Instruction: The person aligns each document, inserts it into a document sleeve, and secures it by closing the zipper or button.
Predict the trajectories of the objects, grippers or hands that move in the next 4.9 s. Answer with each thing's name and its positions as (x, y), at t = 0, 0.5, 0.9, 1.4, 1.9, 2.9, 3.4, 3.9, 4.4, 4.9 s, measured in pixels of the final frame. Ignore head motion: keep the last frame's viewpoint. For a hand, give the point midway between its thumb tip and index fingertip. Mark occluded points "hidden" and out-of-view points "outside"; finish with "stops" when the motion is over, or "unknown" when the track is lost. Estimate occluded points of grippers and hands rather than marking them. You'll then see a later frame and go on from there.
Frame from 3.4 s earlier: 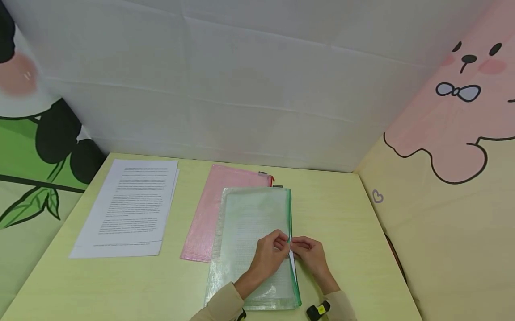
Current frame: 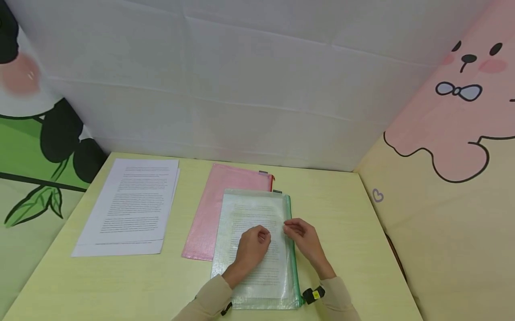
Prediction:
left hand: (262, 234) (244, 228) (231, 225) (215, 220) (197, 216) (161, 212) (140, 213) (122, 216) (103, 221) (90, 224)
right hand: (277, 225) (264, 220) (254, 215) (241, 212) (228, 209) (203, 207) (191, 211) (178, 215) (167, 218) (164, 219)

